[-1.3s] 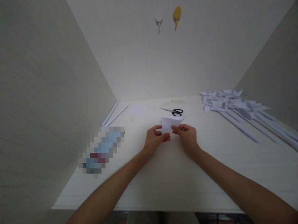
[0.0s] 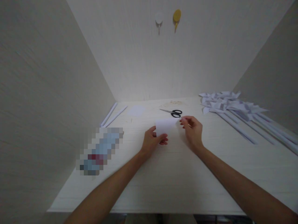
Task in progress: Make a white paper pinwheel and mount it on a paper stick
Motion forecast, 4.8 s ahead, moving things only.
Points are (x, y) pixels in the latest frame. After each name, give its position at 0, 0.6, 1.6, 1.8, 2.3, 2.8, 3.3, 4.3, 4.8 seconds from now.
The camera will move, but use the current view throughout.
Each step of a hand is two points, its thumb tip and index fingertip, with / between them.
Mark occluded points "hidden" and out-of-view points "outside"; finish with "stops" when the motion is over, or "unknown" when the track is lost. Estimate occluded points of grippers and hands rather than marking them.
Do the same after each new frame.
white paper square: (166, 126) (162, 126) (165, 130) (165, 130) (167, 133) (165, 135) (160, 142) (168, 131) (160, 128)
left hand: (168, 135)/(164, 129) (162, 133)/(155, 119) (162, 139)/(161, 131) (162, 138)/(161, 132) (160, 129)/(160, 131) (163, 130)/(164, 128) (160, 130)/(157, 126) (171, 139)/(170, 127) (158, 127)/(159, 127)
right hand: (185, 120)/(184, 120) (173, 131)/(167, 127) (173, 134)/(172, 133) (176, 134)/(172, 133) (176, 125)/(176, 122) (164, 138)/(165, 140) (164, 139)/(164, 135) (166, 134)/(178, 137) (172, 130)/(170, 126)

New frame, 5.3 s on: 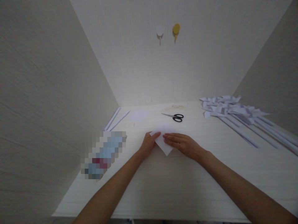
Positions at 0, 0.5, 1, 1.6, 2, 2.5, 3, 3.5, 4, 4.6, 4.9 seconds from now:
white paper square: (164, 139) (168, 140) (174, 143) (174, 145) (174, 144) (173, 144) (173, 144) (173, 144) (175, 143) (169, 135) (169, 136)
left hand: (162, 133)/(162, 133) (161, 141)/(168, 137) (169, 153)/(174, 147) (168, 152)/(174, 147) (168, 151)/(174, 149) (167, 151)/(172, 151) (167, 150)/(171, 151) (168, 146)/(174, 140) (172, 148)/(178, 143) (164, 140)/(168, 135) (164, 139)/(168, 135)
right hand: (172, 144)/(163, 142) (173, 146)/(167, 146) (176, 140)/(185, 144) (178, 137)/(181, 143) (178, 136)/(180, 141) (178, 136)/(180, 140) (178, 136)/(180, 140) (177, 136)/(180, 139) (178, 134)/(180, 135) (176, 140)/(172, 131) (176, 145)/(172, 134)

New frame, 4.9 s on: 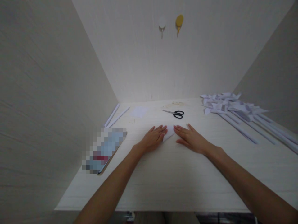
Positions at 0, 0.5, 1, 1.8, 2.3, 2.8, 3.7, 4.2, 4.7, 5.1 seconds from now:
left hand: (165, 135)/(168, 131) (164, 135)/(168, 130) (165, 137)/(169, 131) (164, 136)/(169, 131) (168, 142)/(169, 131) (168, 141)/(170, 128) (167, 139)/(174, 130) (166, 139)/(175, 130) (166, 137)/(168, 126) (165, 138)/(167, 142)
right hand: (176, 141)/(172, 130) (170, 157)/(162, 147) (181, 130)/(180, 128) (183, 127)/(181, 127) (175, 137)/(175, 130) (173, 139)/(172, 132) (172, 138)/(172, 128) (174, 132)/(172, 129) (174, 132)/(173, 128) (172, 133)/(171, 136)

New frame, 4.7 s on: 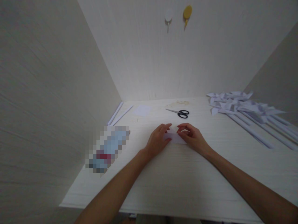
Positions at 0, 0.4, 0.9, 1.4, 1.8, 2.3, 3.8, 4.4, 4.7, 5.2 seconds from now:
white paper square: (175, 137) (173, 137) (174, 128) (174, 130) (172, 130) (169, 130) (166, 132) (173, 143) (175, 145) (170, 136)
left hand: (170, 137)/(172, 127) (169, 139)/(171, 143) (171, 140)/(173, 146) (167, 127)/(159, 120) (170, 128)/(168, 130) (167, 126)/(168, 130) (166, 126)/(169, 129) (175, 136)/(173, 134) (178, 139)/(173, 134) (172, 132)/(167, 131)
right hand: (179, 133)/(178, 128) (177, 133)/(176, 136) (183, 126)/(179, 131) (183, 125)/(180, 128) (178, 130)/(180, 129) (175, 132)/(175, 132) (174, 140)/(166, 131) (174, 135)/(176, 139) (174, 135)/(177, 137) (176, 132)/(178, 133)

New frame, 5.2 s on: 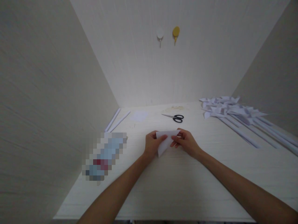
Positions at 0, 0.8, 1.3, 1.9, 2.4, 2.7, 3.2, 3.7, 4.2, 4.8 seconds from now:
white paper square: (166, 140) (163, 137) (160, 133) (154, 128) (158, 123) (156, 122) (156, 121) (158, 122) stops
black-handled scissors: (174, 117) (174, 117) (174, 117) (173, 119) (180, 129) (182, 133) (179, 141) stops
left hand: (168, 136)/(163, 136) (165, 132)/(158, 139) (161, 130)/(162, 133) (155, 128)/(156, 129) (161, 127)/(161, 128) (160, 128)/(159, 128) (159, 127)/(159, 127) (161, 127)/(162, 126) stops
right hand: (171, 137)/(173, 137) (166, 142)/(167, 150) (164, 152)/(164, 156) (178, 121)/(178, 121) (180, 133)/(181, 136) (180, 137)/(184, 144) (178, 144)/(187, 148) (178, 147)/(189, 149) stops

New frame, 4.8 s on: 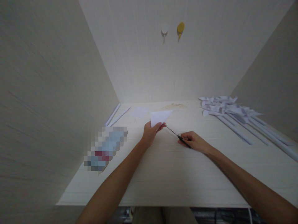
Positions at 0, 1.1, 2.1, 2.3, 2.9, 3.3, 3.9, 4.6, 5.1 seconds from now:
white paper square: (159, 117) (153, 118) (155, 118) (159, 118) (171, 128) (171, 126) (171, 130) (171, 130) (166, 126)
black-handled scissors: (179, 137) (176, 114) stops
left hand: (162, 123)/(162, 122) (157, 122)/(157, 121) (158, 123)/(158, 122) (161, 124)/(162, 123) (172, 133)/(172, 136) (169, 128)/(170, 132) (169, 129)/(168, 132) (170, 130)/(171, 130) (166, 126)/(165, 125)
right hand: (177, 143)/(187, 144) (179, 116)/(180, 117) (175, 120)/(173, 120) (175, 126)/(172, 127) (181, 122)/(180, 125) (178, 125)/(180, 126) (178, 125)/(177, 127) (178, 124)/(176, 126) (177, 129)/(177, 119)

